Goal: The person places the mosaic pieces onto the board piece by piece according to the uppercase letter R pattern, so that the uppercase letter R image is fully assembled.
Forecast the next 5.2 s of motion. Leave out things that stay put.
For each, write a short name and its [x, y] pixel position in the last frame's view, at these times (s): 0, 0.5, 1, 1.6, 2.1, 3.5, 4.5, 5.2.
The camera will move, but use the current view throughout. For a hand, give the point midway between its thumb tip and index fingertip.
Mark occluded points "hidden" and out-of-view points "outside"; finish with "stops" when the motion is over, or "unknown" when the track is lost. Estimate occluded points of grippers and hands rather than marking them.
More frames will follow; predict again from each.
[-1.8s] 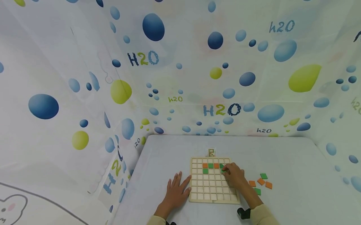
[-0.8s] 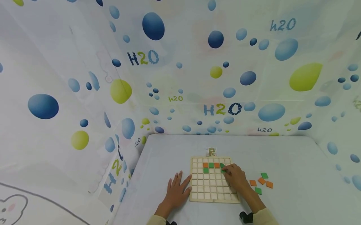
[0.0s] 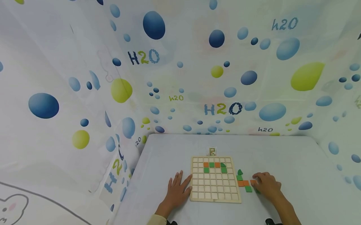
orange square tile: [253, 182] [253, 182] [251, 176] [247, 170] [236, 167] [208, 175] stops
right hand: [248, 181] [249, 183] [246, 176] [243, 171] [233, 167] [202, 177] [212, 175] [243, 182]

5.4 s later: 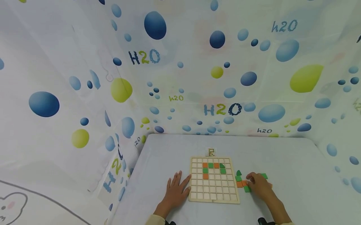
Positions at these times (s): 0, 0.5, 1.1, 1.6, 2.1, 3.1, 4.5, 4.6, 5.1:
orange square tile: [245, 183] [246, 180] [245, 179] [246, 177] [245, 171] [215, 172] [211, 177] stops
right hand: [242, 181] [242, 179] [240, 179] [241, 177] [241, 170] [209, 175] [219, 176] [225, 174] [255, 178]

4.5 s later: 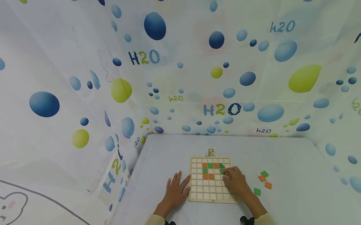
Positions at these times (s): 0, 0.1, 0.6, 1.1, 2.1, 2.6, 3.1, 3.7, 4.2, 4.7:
orange square tile: [262, 178] [262, 178] [258, 178] [255, 178] [252, 176] [248, 173] [239, 169] [222, 174] [218, 176] [217, 177]
right hand: [219, 175] [225, 174] [254, 177] [250, 176] [247, 175] [244, 173] [235, 169] [217, 173] [212, 178] [214, 177]

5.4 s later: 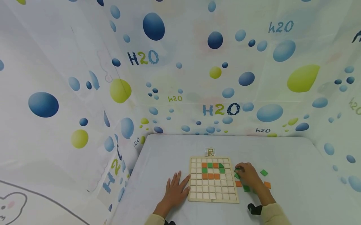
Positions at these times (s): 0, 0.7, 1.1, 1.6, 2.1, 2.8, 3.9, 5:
green quarter-circle tile: [237, 171] [241, 171] [241, 170] [244, 170] [244, 171] [240, 170] [224, 174] [224, 175]
right hand: [232, 169] [238, 168] [238, 170] [238, 171] [238, 172] [235, 171] [218, 176] [219, 175]

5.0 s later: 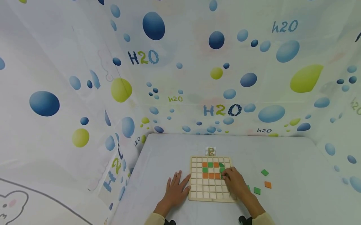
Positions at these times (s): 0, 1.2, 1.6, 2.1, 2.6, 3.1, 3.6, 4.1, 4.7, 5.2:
green square tile: [265, 173] [265, 170] [261, 172] [256, 172] [247, 171] [234, 172] [213, 178] [206, 182] stops
right hand: [218, 177] [258, 169] [256, 171] [252, 172] [243, 171] [229, 171] [208, 178] [201, 183] [201, 184] [210, 181]

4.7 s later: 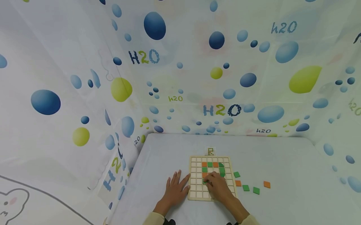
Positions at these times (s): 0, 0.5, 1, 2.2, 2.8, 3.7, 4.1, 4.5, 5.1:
orange square tile: [267, 184] [267, 184] hidden [264, 182] [262, 181] [245, 172] [226, 177] [214, 181] [212, 181]
right hand: [201, 183] [210, 180] [251, 176] [259, 180] [257, 180] [240, 173] [221, 176] [208, 179] [206, 183]

